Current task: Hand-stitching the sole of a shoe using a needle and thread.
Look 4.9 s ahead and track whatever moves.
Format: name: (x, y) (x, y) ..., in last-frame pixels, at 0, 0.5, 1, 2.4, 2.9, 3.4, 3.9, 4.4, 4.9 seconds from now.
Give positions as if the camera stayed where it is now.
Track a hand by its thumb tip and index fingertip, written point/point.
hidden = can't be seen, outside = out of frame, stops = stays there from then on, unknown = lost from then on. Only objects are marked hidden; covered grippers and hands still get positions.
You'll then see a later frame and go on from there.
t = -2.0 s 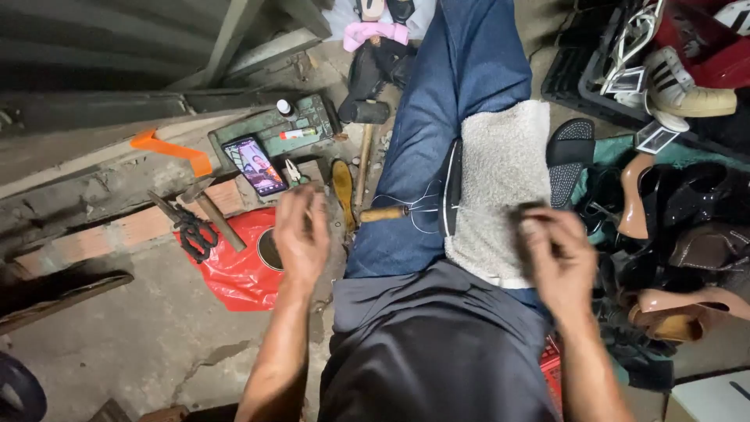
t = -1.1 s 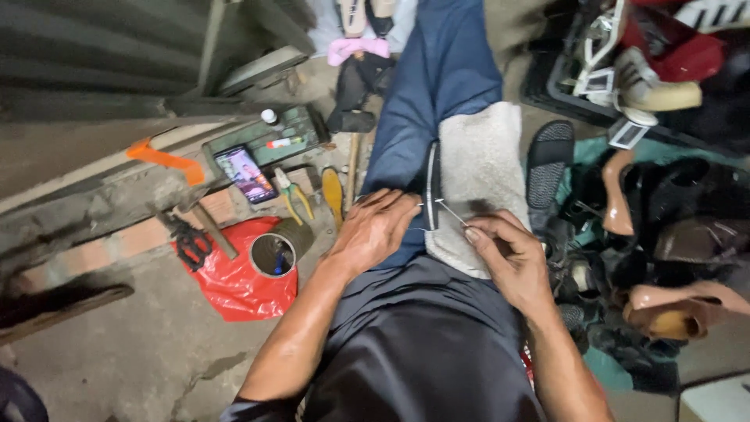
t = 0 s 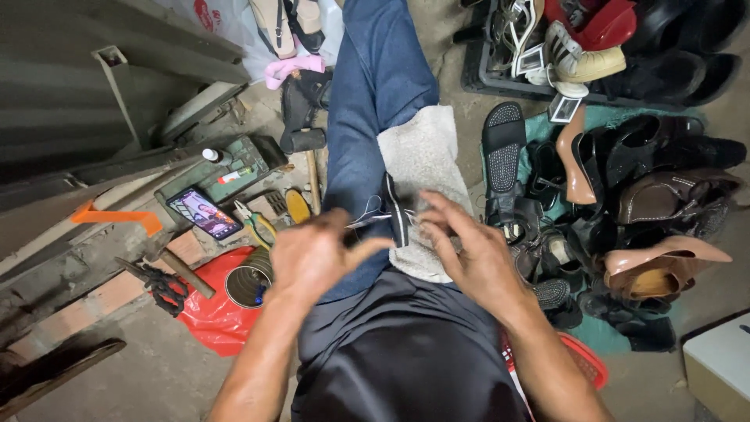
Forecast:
black shoe sole piece: (396, 211) (398, 207) (405, 204) (402, 201) (409, 200) (411, 197) (415, 199) (417, 199) (408, 200)
wooden-handled stitching awl: (349, 227) (344, 230) (378, 236) (219, 298) (270, 238) hidden hidden hidden hidden
white thread: (373, 213) (370, 207) (342, 212) (328, 243) (348, 228) (356, 223) stops
left hand: (381, 244)/(345, 236) (363, 230)/(352, 247) (400, 234)/(399, 235) (226, 293)/(220, 299) (283, 224)/(286, 231) (221, 213)/(227, 228) (226, 209)/(225, 220) (226, 207)/(223, 220) (261, 221)/(264, 224)
right hand: (429, 229)/(424, 190) (484, 247)/(486, 268) (404, 236)/(427, 229) (410, 233)/(429, 225) (418, 233)/(437, 227) (421, 232)/(440, 225) (427, 234)/(446, 227) (428, 237)/(448, 227) (429, 240)/(440, 229)

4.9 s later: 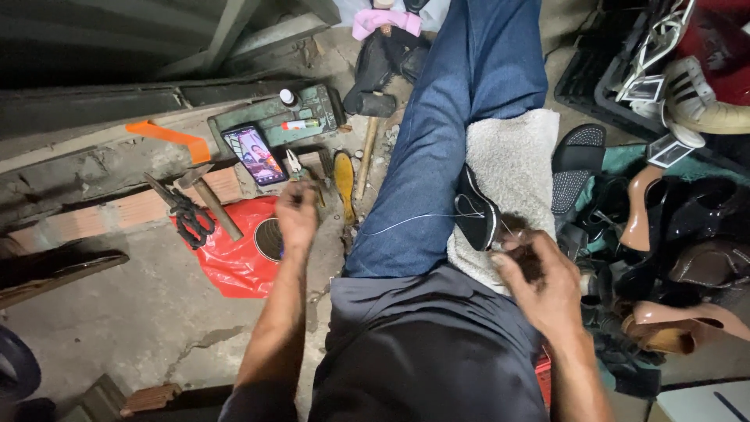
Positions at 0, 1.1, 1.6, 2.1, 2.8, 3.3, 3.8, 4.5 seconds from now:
black shoe sole piece: (476, 211) (489, 219) (498, 223) (500, 223) (506, 224) (502, 224) (501, 224) (481, 223)
wooden-handled stitching awl: hidden (480, 275) (501, 282) (509, 270) (522, 252) (519, 251) (514, 235) (486, 212)
white thread: (422, 217) (547, 238) (426, 236) (487, 231) (487, 231) (487, 231) (487, 231) (541, 228)
left hand: (309, 190)/(312, 193) (491, 257)/(507, 240) (502, 262)/(532, 251) (503, 260)/(520, 230) (517, 263)/(556, 253) (510, 259)/(549, 254) (498, 243)/(519, 251) (464, 217)/(490, 226)
right hand: (492, 259)/(506, 251) (572, 246)/(552, 248) (508, 286)/(536, 244) (530, 260)/(535, 274) (533, 253)/(541, 257) (530, 257)/(537, 264) (507, 249)/(521, 259) (566, 244)/(556, 245)

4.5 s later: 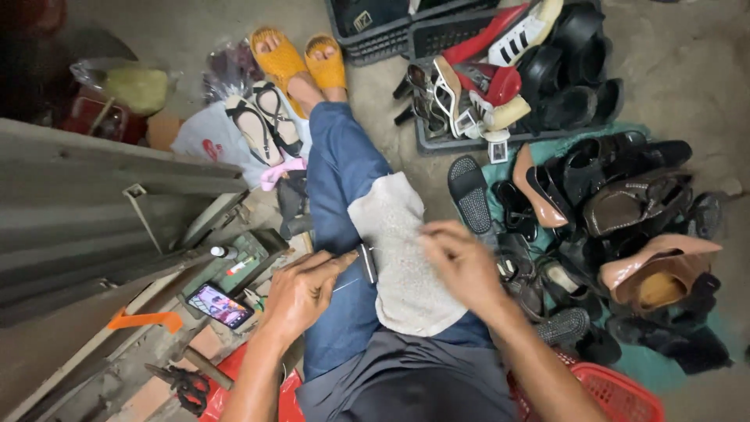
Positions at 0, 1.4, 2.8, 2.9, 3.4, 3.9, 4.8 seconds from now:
wooden-handled stitching awl: (348, 256) (336, 265) (355, 266) (357, 289) (359, 265) (223, 347) (353, 290)
white thread: (381, 247) (341, 265) (368, 251) (375, 255) (367, 244) (306, 289) (358, 253)
left hand: (332, 267)/(358, 263) (348, 273)/(329, 278) (366, 264)/(368, 257) (374, 288)/(374, 280) (364, 255)/(361, 250) (212, 343)/(221, 354) (352, 278)/(358, 261)
right hand: (422, 248)/(421, 251) (374, 273)/(355, 242) (380, 279)/(376, 234) (385, 276)/(379, 234) (383, 278)/(379, 236) (424, 241)/(427, 249) (415, 248)/(419, 280)

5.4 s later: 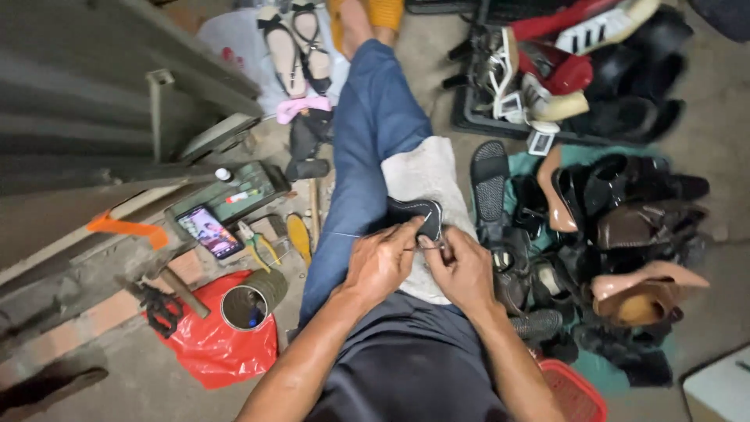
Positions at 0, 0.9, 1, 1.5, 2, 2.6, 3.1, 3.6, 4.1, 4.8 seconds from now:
black shoe sole piece: (416, 218) (423, 212) (423, 211) (414, 225) (406, 227) (396, 226) (397, 228) (387, 228) (387, 228) (396, 225)
wooden-handled stitching awl: (420, 247) (415, 234) (415, 234) (390, 229) (393, 220) (384, 224) (385, 227) (315, 239) (323, 253) (356, 247)
white thread: (352, 236) (352, 236) (352, 236) (352, 236) (352, 236) (403, 227) (404, 221) (350, 228) (361, 227) (387, 227)
left hand: (409, 239)/(423, 222) (417, 238)/(434, 228) (416, 238)/(433, 228) (387, 240)/(411, 230) (383, 233)/(400, 235) (384, 229)/(388, 227) (389, 225)/(379, 239) (348, 248)/(309, 251) (343, 245)/(342, 258) (378, 239)/(386, 236)
right hand: (421, 241)/(444, 258) (440, 234)/(442, 233) (439, 235)/(442, 234) (419, 241)/(429, 242) (407, 250)/(418, 229) (420, 236)/(410, 229) (418, 227)/(408, 214) (419, 240)/(419, 209) (475, 255)/(470, 278) (398, 246)/(406, 206)

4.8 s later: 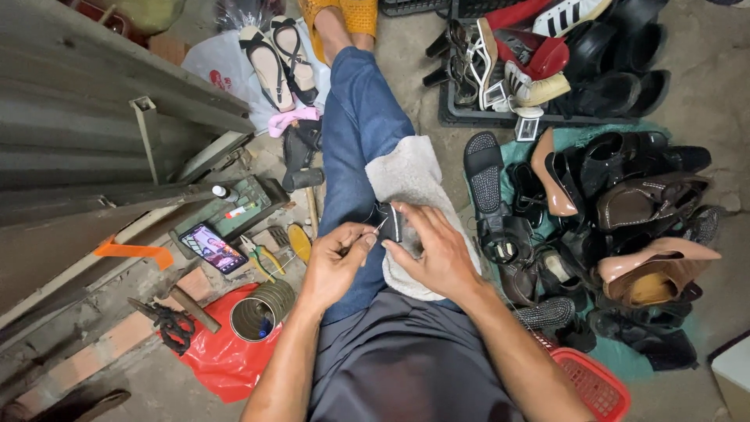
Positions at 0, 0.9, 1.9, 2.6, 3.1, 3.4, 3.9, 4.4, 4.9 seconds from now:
black shoe sole piece: (387, 223) (399, 220) (384, 222) (389, 220) (396, 218) (397, 216) (420, 202) (515, 232) (472, 205)
wooden-handled stitching awl: (349, 247) (365, 235) (223, 297) (359, 255) (371, 253) (376, 249) (335, 273) (297, 265) (217, 283)
white thread: (380, 226) (392, 220) (314, 253) (400, 221) (393, 222) (393, 222) (397, 230) (414, 222) (367, 217)
left hand: (370, 238)/(378, 235) (375, 230)/(382, 224) (224, 303)/(222, 300) (369, 249)/(377, 229) (377, 247)/(387, 227) (383, 240)/(394, 222) (340, 277)/(353, 249) (308, 264)/(315, 244) (235, 283)/(239, 257)
right hand: (389, 243)/(393, 202) (405, 245)/(411, 201) (481, 213)/(481, 216) (407, 233)/(410, 243) (390, 245)/(410, 235) (392, 239)/(418, 251) (446, 221)/(455, 232) (589, 250)/(569, 254) (523, 241)/(518, 237)

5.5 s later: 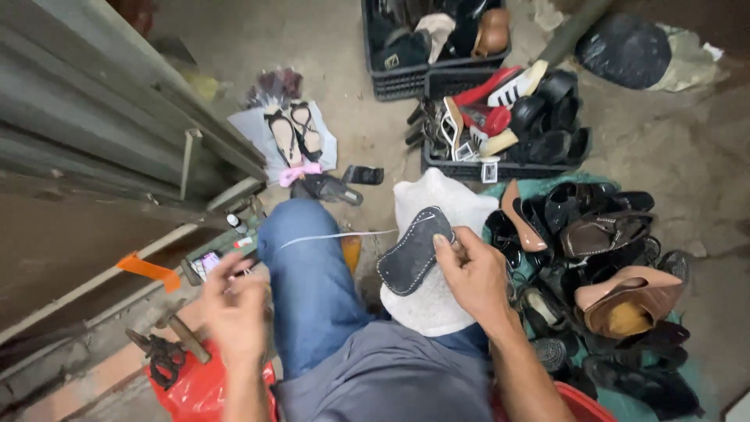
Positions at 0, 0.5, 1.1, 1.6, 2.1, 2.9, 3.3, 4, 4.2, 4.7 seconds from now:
black shoe sole piece: (415, 251) (408, 254) (415, 247) (409, 244) (393, 235) stops
wooden-handled stitching awl: (239, 277) (372, 247) (390, 239) (384, 238) (364, 216) (373, 221) (372, 219) (336, 237) (311, 256) (357, 241)
white thread: (346, 234) (346, 234) (346, 234) (346, 234) (346, 234) (393, 222) (395, 219) (359, 231) (351, 237) (398, 228)
left hand: (256, 289)/(237, 258) (377, 258)/(386, 237) (387, 257)/(408, 227) (380, 254)/(403, 227) (356, 226)/(379, 225) (372, 223)/(369, 233) (371, 216)/(367, 230) (362, 238)/(332, 249) (340, 257)/(309, 267) (374, 238)/(371, 231)
right hand: (440, 243)/(450, 254) (424, 249)/(429, 249) (431, 248)/(429, 243) (423, 248)/(423, 239) (386, 238)/(402, 239) (416, 215)/(417, 212) (416, 237)/(409, 239) (408, 233)/(402, 202) (419, 244)/(409, 242) (410, 249)/(414, 239)

